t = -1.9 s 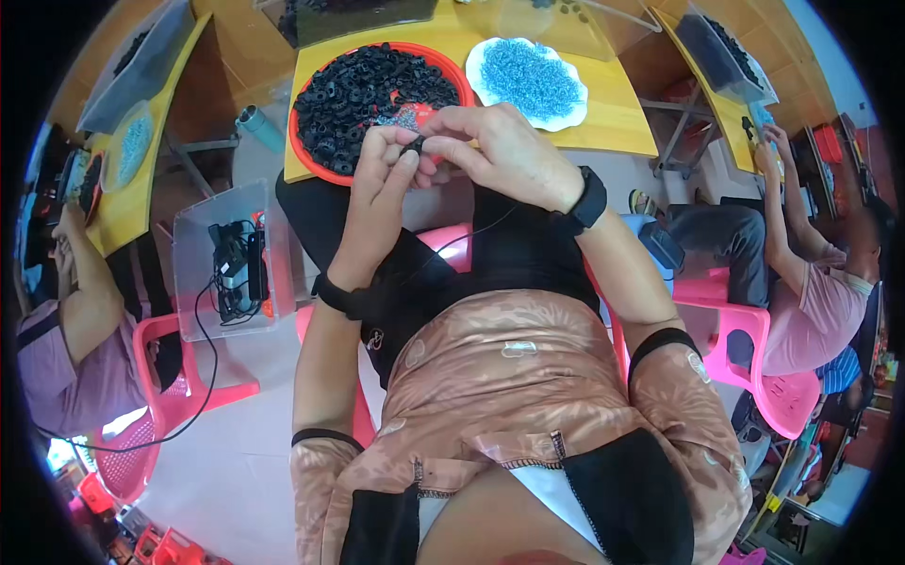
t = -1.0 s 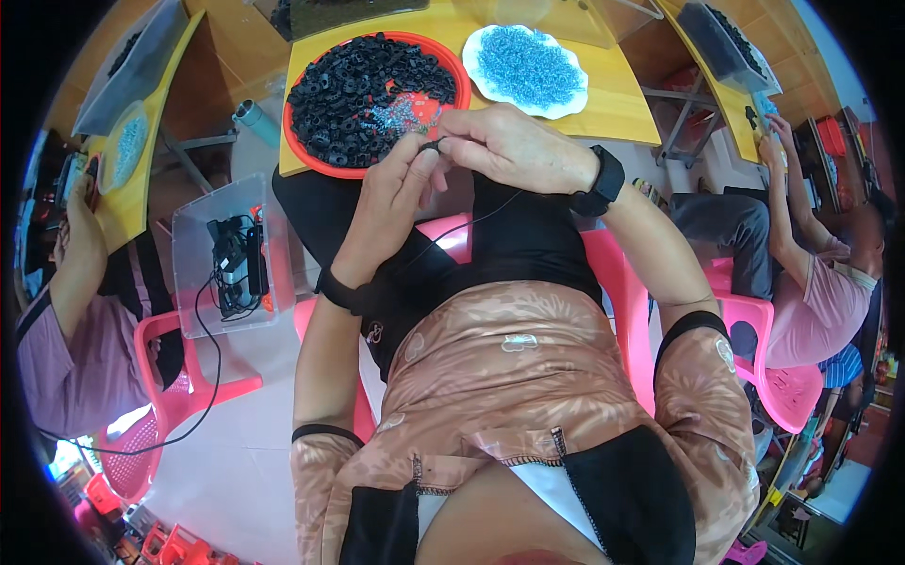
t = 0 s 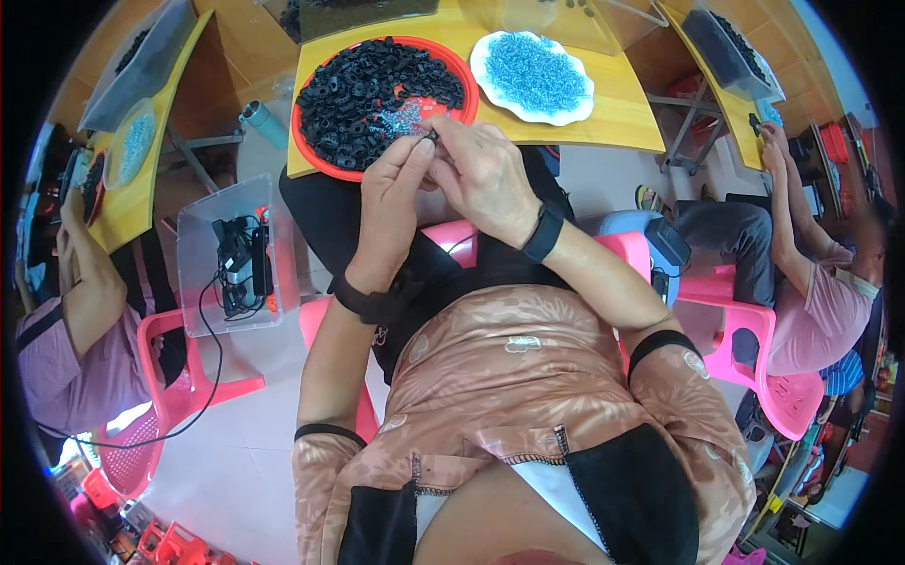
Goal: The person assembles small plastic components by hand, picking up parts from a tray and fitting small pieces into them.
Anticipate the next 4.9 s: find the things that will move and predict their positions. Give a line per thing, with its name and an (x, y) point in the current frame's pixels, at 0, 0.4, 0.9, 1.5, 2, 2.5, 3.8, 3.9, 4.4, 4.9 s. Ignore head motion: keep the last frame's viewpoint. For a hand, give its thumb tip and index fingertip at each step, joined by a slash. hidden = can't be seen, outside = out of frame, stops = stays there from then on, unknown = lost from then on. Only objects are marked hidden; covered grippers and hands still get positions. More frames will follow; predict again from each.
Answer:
left hand: (426, 145)/(444, 152) (424, 149)/(439, 155) (341, 134)/(361, 126) (312, 143)/(321, 136) (362, 132)/(358, 127) (381, 132)/(386, 119) (387, 130)/(385, 130) (380, 129)/(383, 134) (375, 124)/(388, 145) (387, 135)/(380, 118)
right hand: (433, 163)/(432, 130) (431, 163)/(422, 132) outside (393, 157)/(417, 148) (423, 127)/(425, 125) (398, 117)/(379, 107) (411, 127)/(411, 132) (408, 130)/(409, 133) (404, 130)/(401, 119) (430, 115)/(427, 110)

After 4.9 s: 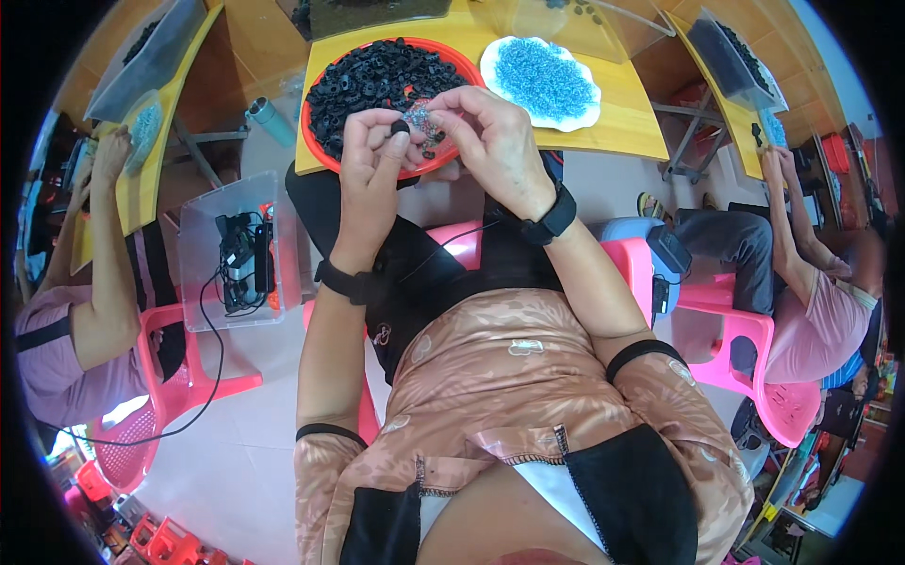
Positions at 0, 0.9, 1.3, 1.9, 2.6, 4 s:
black plastic ring part: (400, 129) (395, 126) (399, 128) (391, 120) (407, 120) (424, 138)
left hand: (399, 135)/(393, 118) (384, 129)/(385, 126) (386, 131)/(388, 127) (375, 131)/(385, 117) (390, 129)/(399, 111) (419, 144)/(420, 135)
right hand: (443, 116)/(440, 112) (432, 136)/(429, 128) (434, 131)/(435, 126) (433, 112)/(433, 110) (449, 117)/(461, 117) (442, 138)/(439, 144)

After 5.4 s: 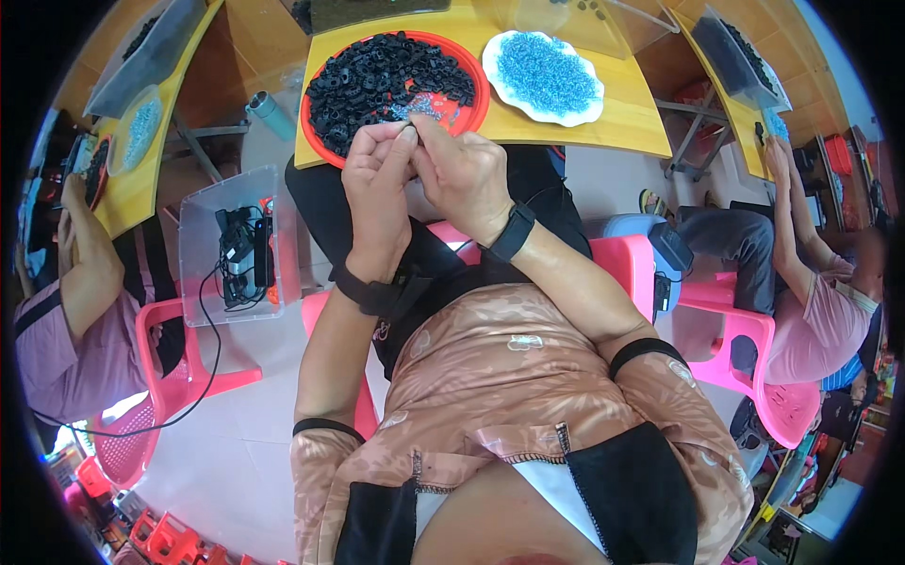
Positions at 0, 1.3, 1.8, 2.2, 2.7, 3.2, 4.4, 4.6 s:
black plastic ring part: hidden hidden hidden (383, 123) (382, 130) (393, 127) (410, 127) (401, 125)
left hand: (407, 131)/(404, 128) (322, 131)/(325, 127) (353, 125)/(351, 119) (376, 124)/(376, 110) (375, 128)/(381, 113) (385, 128)/(385, 108) (406, 136)/(395, 116) (401, 133)/(391, 114)
right hand: (417, 152)/(417, 118) (407, 147)/(392, 130) (408, 126)/(410, 118) (407, 122)/(403, 113) (449, 144)/(449, 111) (447, 139)/(449, 126) (425, 123)/(415, 112) (418, 132)/(408, 121)

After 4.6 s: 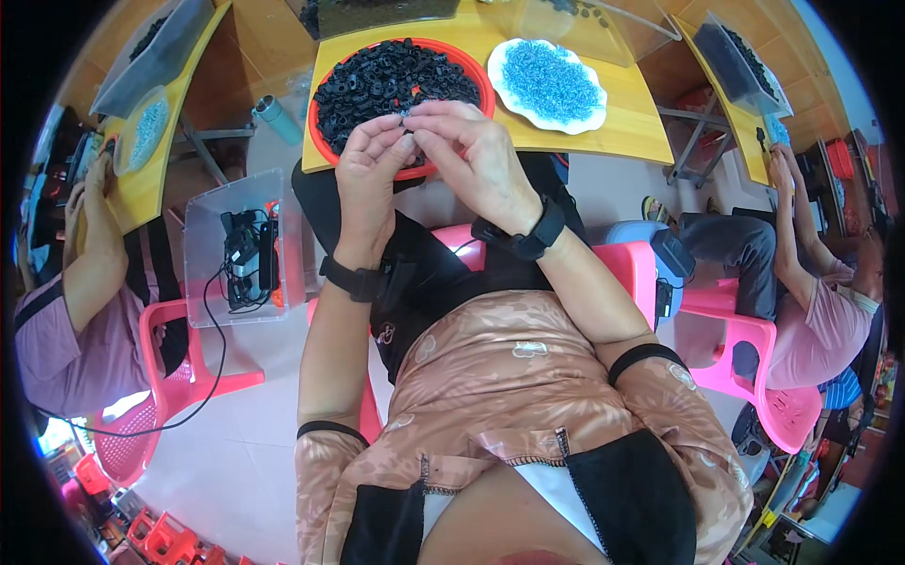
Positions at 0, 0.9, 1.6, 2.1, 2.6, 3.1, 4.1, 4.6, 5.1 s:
black plastic ring part: (409, 130) (376, 119) (420, 137) (426, 142) (427, 135) (418, 130) hidden hidden hidden
left hand: (408, 138)/(399, 120) (366, 128)/(367, 110) (416, 141)/(421, 126) (422, 145)/(429, 132) (422, 141)/(422, 131) (412, 138)/(413, 131) (329, 135)/(336, 129) (328, 135)/(335, 129) (377, 131)/(370, 124)
right hand: (425, 137)/(416, 126) (422, 120)/(419, 118) (438, 136)/(427, 114) (442, 140)/(444, 119) (441, 141)/(444, 122) (425, 150)/(429, 137) outside (421, 154)/(436, 147) (423, 131)/(429, 129)

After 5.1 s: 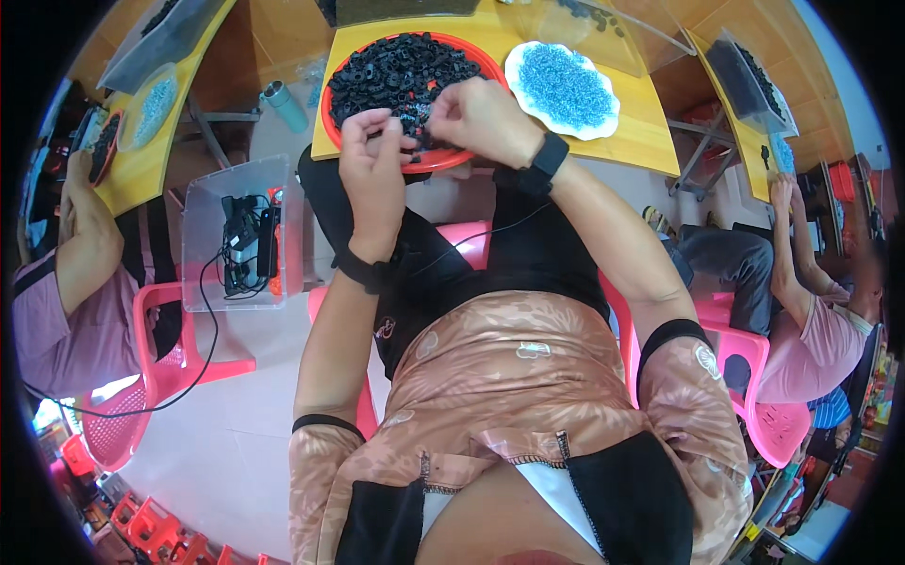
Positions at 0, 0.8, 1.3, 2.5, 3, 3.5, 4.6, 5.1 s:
black plastic ring part: hidden (404, 120) (410, 118) (417, 117) (352, 101) (360, 101) (414, 116) (442, 129)
left hand: (392, 122)/(384, 114) (405, 122)/(409, 106) (412, 126)/(415, 105) (408, 124)/(417, 105) (343, 111)/(349, 86) (350, 112)/(359, 86) (402, 121)/(411, 106) (438, 136)/(441, 123)
right hand: (437, 125)/(443, 123) (422, 118)/(424, 116) (473, 135)/(484, 108) (422, 110)/(415, 91) (430, 144)/(428, 143) (414, 161)/(435, 139) (441, 93)/(427, 79) (458, 126)/(447, 118)

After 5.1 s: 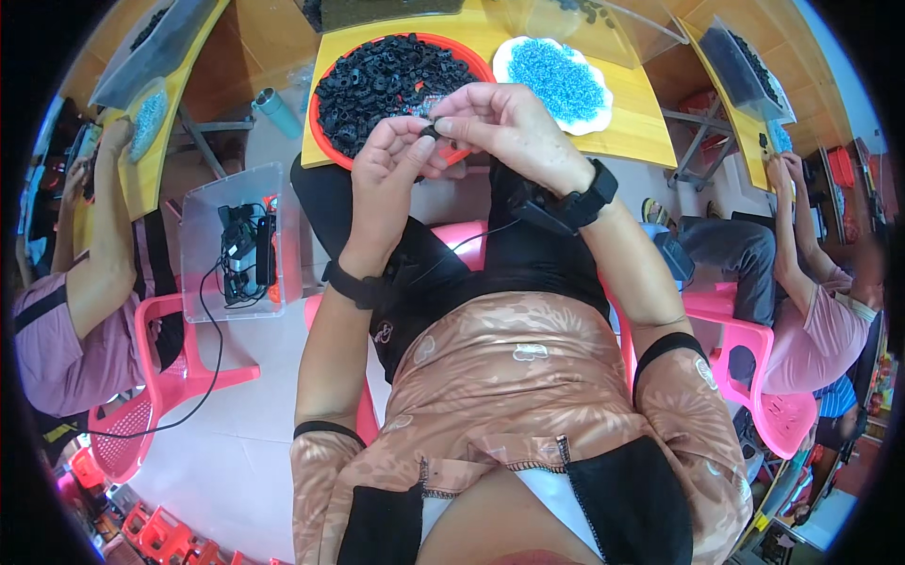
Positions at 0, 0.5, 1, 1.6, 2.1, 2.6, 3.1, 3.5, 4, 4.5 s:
black plastic ring part: (430, 131) (441, 137) (448, 143) (453, 148) (437, 137) (422, 133) hidden hidden hidden hidden
left hand: (425, 139)/(428, 126) (438, 144)/(438, 136) (446, 148)/(447, 143) (454, 154)/(452, 148) (434, 141)/(431, 136) (420, 138)/(417, 135) (373, 126)/(376, 125) (341, 125)/(343, 123) (358, 124)/(354, 122) (366, 122)/(366, 107)
right hand: (445, 128)/(434, 120) (462, 132)/(455, 128) (469, 141)/(464, 150) (473, 144)/(471, 158) (453, 160)/(459, 141) (429, 158)/(427, 125) outside outside (424, 127)/(426, 115) (404, 111)/(399, 98)

